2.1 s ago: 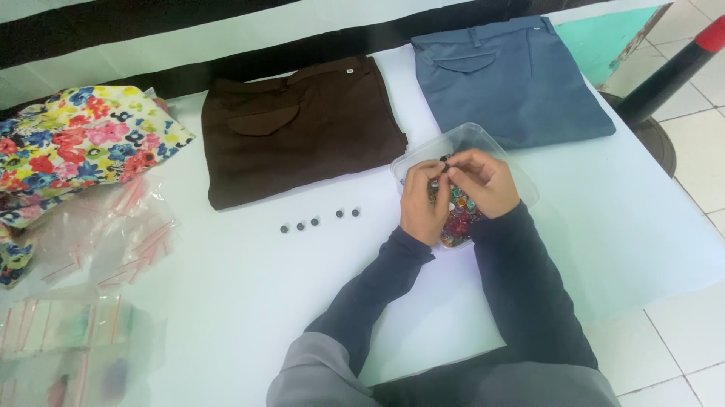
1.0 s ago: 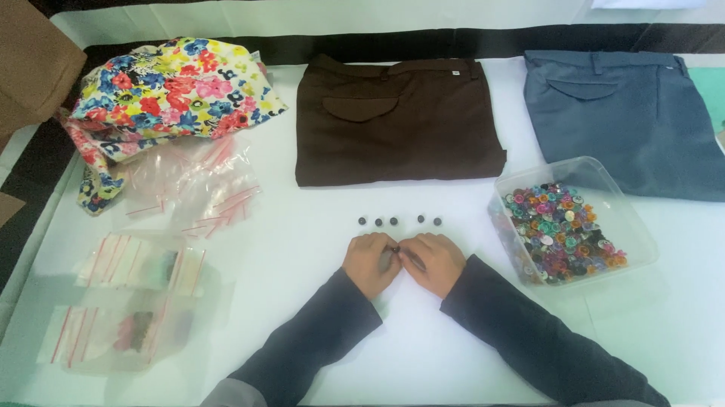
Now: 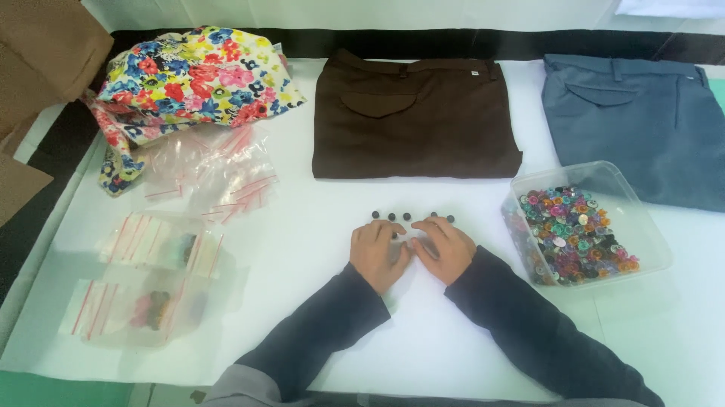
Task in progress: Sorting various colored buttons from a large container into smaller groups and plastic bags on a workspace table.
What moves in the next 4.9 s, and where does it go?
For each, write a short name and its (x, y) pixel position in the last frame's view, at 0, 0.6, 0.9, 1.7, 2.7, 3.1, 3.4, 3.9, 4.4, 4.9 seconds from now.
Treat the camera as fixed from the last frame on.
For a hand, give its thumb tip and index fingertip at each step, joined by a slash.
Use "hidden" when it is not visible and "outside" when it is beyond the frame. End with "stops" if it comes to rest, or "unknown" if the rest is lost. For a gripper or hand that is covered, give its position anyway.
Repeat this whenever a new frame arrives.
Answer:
handful of colorful buttons: hidden hidden hidden hidden (595, 207) (616, 203) (612, 205) (592, 210) (595, 217) (587, 222)
left hand: (404, 248)/(402, 238) (518, 275)/(514, 243) (561, 228)/(573, 217) (545, 250)/(544, 221) (538, 238)/(545, 214) (555, 244)/(550, 231) (570, 242)/(556, 221) (575, 243)/(555, 231) (577, 231)/(567, 208) (575, 223)/(566, 213)
right hand: (411, 242)/(412, 228) (532, 207)/(544, 188) (591, 197)/(607, 177) (543, 238)/(550, 205) (579, 197)/(585, 193) (601, 193)/(592, 193) (591, 193)/(583, 188) (609, 187)/(584, 187) (597, 207)/(588, 183) (585, 223)/(573, 189)

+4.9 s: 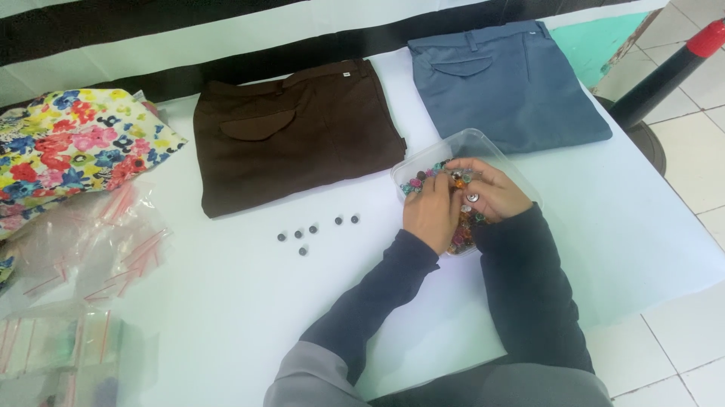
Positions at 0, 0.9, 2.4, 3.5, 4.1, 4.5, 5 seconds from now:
small black button: hidden (448, 182) (331, 242) stops
left hand: (458, 194)/(449, 187) (452, 190)/(447, 177) (312, 261)/(304, 250) (307, 251)/(301, 246) (284, 248)/(276, 234) stops
right hand: (465, 192)/(448, 164) (450, 177)/(446, 170) (327, 247)/(330, 244) (342, 232)/(341, 213) (335, 228)/(336, 219) (344, 225)/(342, 213) (350, 225)/(346, 219)

